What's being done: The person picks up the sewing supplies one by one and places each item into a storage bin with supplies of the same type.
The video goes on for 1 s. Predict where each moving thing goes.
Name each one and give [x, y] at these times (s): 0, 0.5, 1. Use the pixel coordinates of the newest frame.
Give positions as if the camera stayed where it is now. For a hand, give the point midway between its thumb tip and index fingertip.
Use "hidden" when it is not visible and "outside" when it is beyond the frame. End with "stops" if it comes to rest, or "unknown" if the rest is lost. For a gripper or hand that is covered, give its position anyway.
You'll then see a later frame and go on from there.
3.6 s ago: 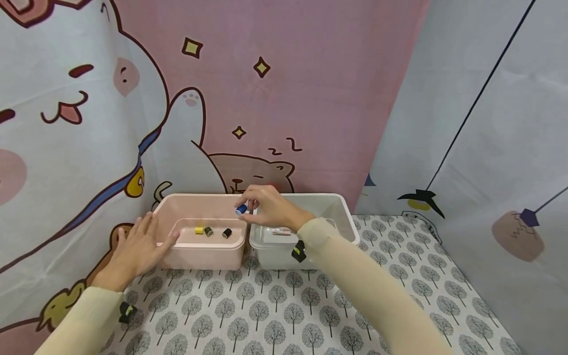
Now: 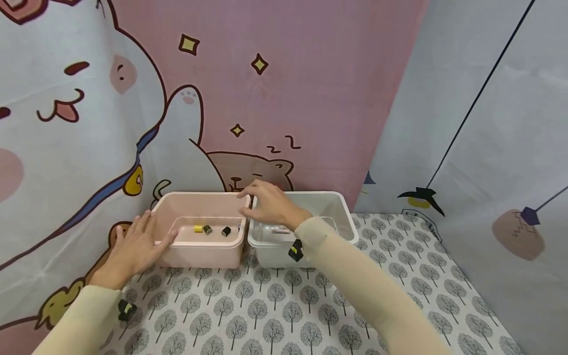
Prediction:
right hand: [244, 205] [260, 214] [284, 227]

